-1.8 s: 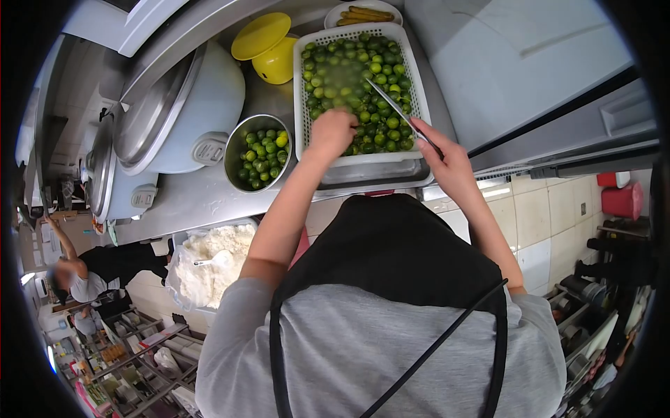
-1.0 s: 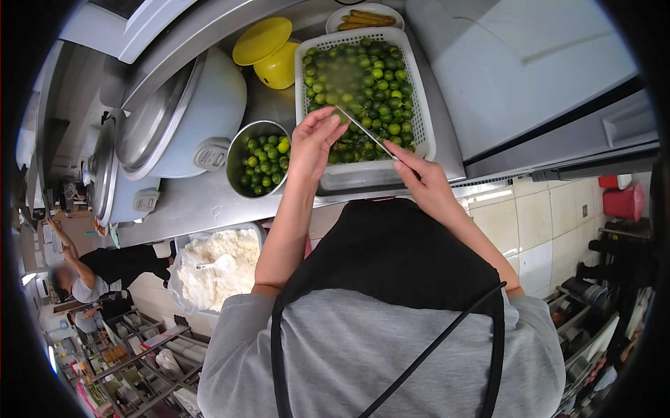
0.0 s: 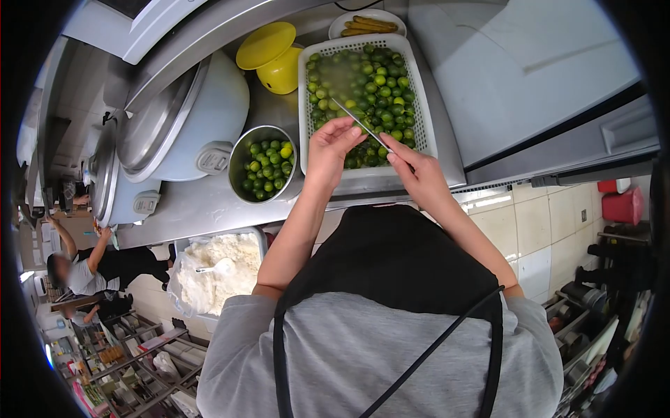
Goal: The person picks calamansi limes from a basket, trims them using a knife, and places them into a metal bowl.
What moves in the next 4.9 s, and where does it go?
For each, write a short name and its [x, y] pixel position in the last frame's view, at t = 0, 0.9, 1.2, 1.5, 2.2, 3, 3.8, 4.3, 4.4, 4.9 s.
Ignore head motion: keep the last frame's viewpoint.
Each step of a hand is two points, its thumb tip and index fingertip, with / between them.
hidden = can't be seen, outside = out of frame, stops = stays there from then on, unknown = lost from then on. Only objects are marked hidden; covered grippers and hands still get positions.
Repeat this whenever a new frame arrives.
small kitchen knife: [373, 135] [407, 129] [413, 130] [386, 144] [381, 148] [401, 146] [391, 145] [391, 129] [390, 133] [378, 137]
green calamansi lime: hidden [374, 135] [364, 122] [350, 120] [344, 117] [294, 139] hidden hidden hidden hidden
green calamansi lime: hidden hidden hidden hidden hidden hidden [355, 121] [379, 136] [365, 127] [360, 126]
left hand: [356, 129]/[354, 118] [363, 150]/[372, 140] [361, 132]/[363, 116] [348, 126]/[349, 113] [345, 121]/[342, 109] [311, 144]/[305, 132] [351, 129]/[350, 114] [378, 142]/[373, 128] [368, 136]/[364, 120] [361, 130]/[358, 118]
right hand: [391, 156]/[386, 138] [422, 156]/[419, 134] [425, 161]/[421, 141] [403, 168]/[397, 146] [401, 174]/[394, 151] [416, 153]/[426, 125] [408, 170]/[401, 146] [405, 151]/[401, 130] [407, 157]/[401, 134] [398, 159]/[391, 137]

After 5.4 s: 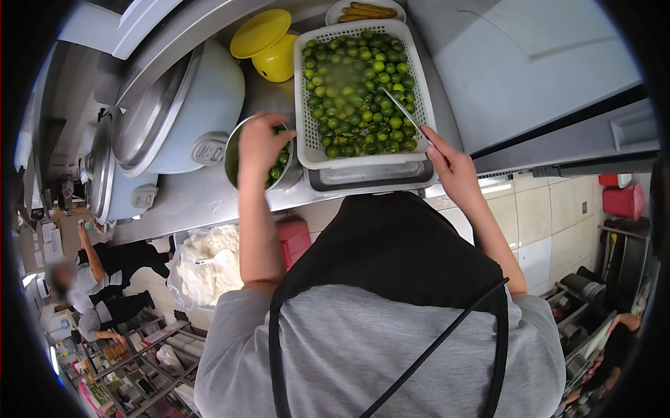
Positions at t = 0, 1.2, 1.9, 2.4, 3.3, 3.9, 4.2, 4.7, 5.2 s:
small kitchen knife: [412, 122] [387, 137] [387, 138] [376, 129] [411, 128] [382, 140] [377, 136] [413, 125] [414, 122]
green calamansi lime: hidden hidden hidden hidden [358, 117] [335, 123] [354, 125] [283, 136] hidden
left hand: [293, 133]/[285, 120] [344, 115]/[346, 104] [339, 114]/[338, 103] [359, 124]/[356, 114] [372, 127]/[374, 114] [353, 121]/[349, 110] [353, 125]/[355, 118] [296, 138]/[290, 128] [357, 119]/[362, 105]
right hand: [429, 149]/[424, 129] [404, 160]/[397, 138] [405, 163]/[397, 139] [394, 151]/[387, 131] [427, 155]/[423, 133] [403, 164]/[396, 141] [397, 158]/[390, 136] [428, 151]/[424, 130] [428, 155]/[424, 132]

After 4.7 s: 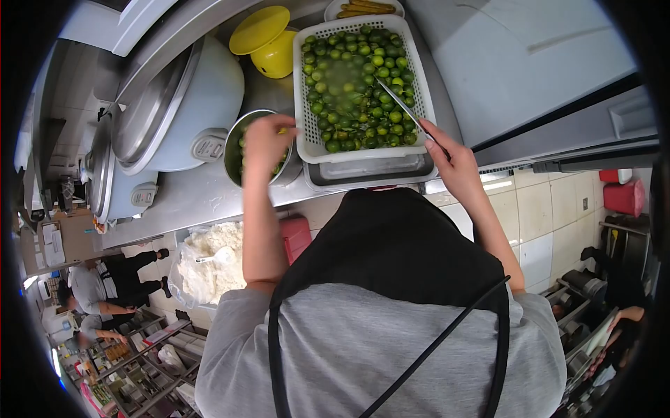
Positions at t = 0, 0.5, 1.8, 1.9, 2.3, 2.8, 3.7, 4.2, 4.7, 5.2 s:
small kitchen knife: [412, 117] [413, 114] [381, 135] [382, 133] [373, 135] [399, 119] [375, 136] [377, 134] [366, 126] [406, 119]
green calamansi lime: hidden [360, 108] [341, 105] [344, 106] [320, 106] hidden hidden hidden hidden hidden
green calamansi lime: hidden hidden hidden hidden hidden [332, 129] [335, 107] [336, 109] [352, 117] [262, 140]
left hand: [296, 132]/[290, 122] [356, 112]/[362, 99] [346, 110]/[339, 97] [351, 113]/[344, 100] [305, 110]/[310, 104] [335, 149]/[327, 142] [330, 111]/[332, 98] [335, 114]/[331, 99] [352, 122]/[347, 109] [271, 145]/[263, 133]
right hand: [428, 142]/[424, 122] [428, 146]/[424, 124] [402, 159]/[394, 136] [402, 156]/[394, 134] [393, 154]/[385, 133] [415, 144]/[410, 122] [396, 160]/[387, 137] [399, 161]/[392, 137] [387, 147]/[377, 124] [422, 142]/[419, 118]

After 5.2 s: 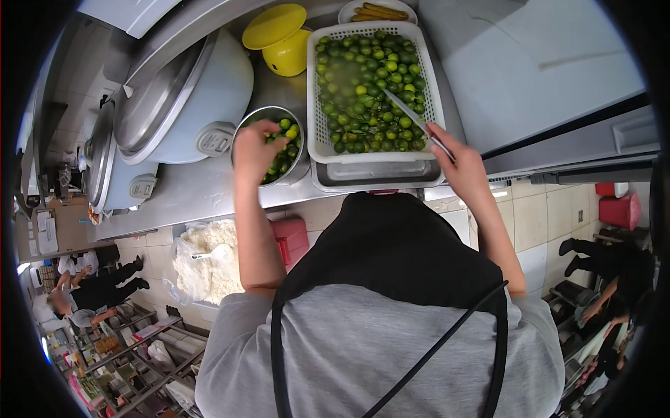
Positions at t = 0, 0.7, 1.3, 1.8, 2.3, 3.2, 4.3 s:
small kitchen knife: [420, 124] [478, 203] [487, 351] [439, 396] [451, 395] [470, 237] [435, 98]
green calamansi lime: hidden [358, 128] [505, 309] [510, 407] hidden hidden hidden
left hand: [283, 141]/[276, 130] [360, 135]/[352, 123] [507, 308]/[510, 304] [512, 408]/[511, 407] [519, 409]/[518, 406] [357, 186]/[361, 177] [336, 120]/[343, 107]
right hand: [435, 148]/[433, 125] [475, 225]/[486, 205] [474, 357]/[482, 353] [428, 398]/[432, 397] [440, 398]/[445, 397] [468, 256]/[477, 236] [446, 125]/[447, 104]

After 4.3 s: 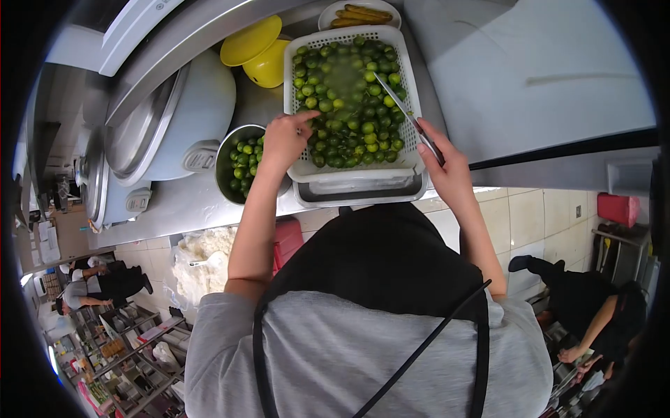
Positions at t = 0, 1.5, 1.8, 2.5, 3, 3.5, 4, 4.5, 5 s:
small kitchen knife: [409, 117] [344, 159] [339, 149] [367, 145] [369, 144] [370, 142] [357, 152] [351, 159] [346, 154]
green calamansi lime: hidden [311, 128] [326, 140] hidden hidden hidden hidden hidden hidden
green calamansi lime: hidden hidden hidden hidden [332, 151] [345, 137] [314, 125] stops
left hand: [312, 140]/[319, 126] [313, 134]/[311, 120] [329, 147]/[325, 133] [303, 157]/[301, 151] [335, 159]/[333, 149] [344, 144]/[343, 133] [302, 129]/[305, 118] stops
right hand: [420, 147]/[423, 123] [364, 185]/[357, 163] [359, 174]/[352, 152] [382, 169]/[379, 146] [383, 170]/[381, 146] [383, 170]/[381, 145] [368, 181]/[361, 159] [367, 181]/[358, 162] [365, 180]/[359, 157]

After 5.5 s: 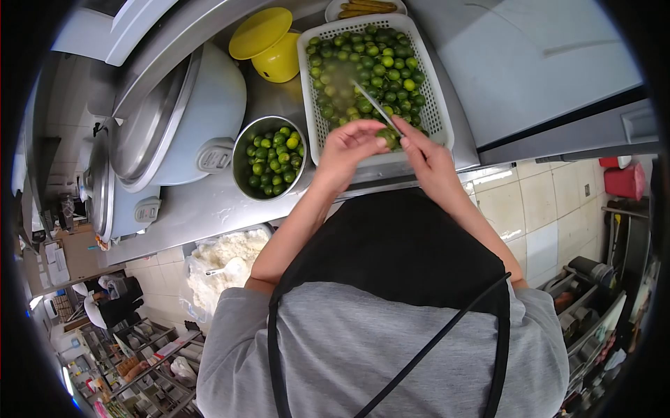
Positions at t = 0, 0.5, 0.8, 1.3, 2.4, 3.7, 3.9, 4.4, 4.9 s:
small kitchen knife: [388, 120] [388, 136] [386, 126] [386, 136] [403, 117] [394, 122] [409, 113] [387, 122] [402, 127]
green calamansi lime: [387, 138] [352, 106] [364, 115] [346, 103] hidden hidden hidden hidden hidden
green calamansi lime: hidden hidden hidden hidden [346, 119] [382, 126] [364, 104] [367, 109] [282, 134]
left hand: [379, 140]/[381, 126] [348, 110]/[348, 99] [365, 120]/[362, 108] [349, 109]/[340, 97] [344, 134]/[344, 129] [381, 133]/[377, 116] [365, 113]/[360, 95] [371, 116]/[364, 99] [285, 140]/[280, 130]
right hand: [405, 141]/[399, 121] [410, 162]/[401, 141] [408, 152]/[400, 131] [409, 161]/[400, 140] [420, 145]/[415, 122] [411, 146]/[406, 125] [425, 138]/[419, 117] [408, 148]/[400, 127] [422, 157]/[414, 134]

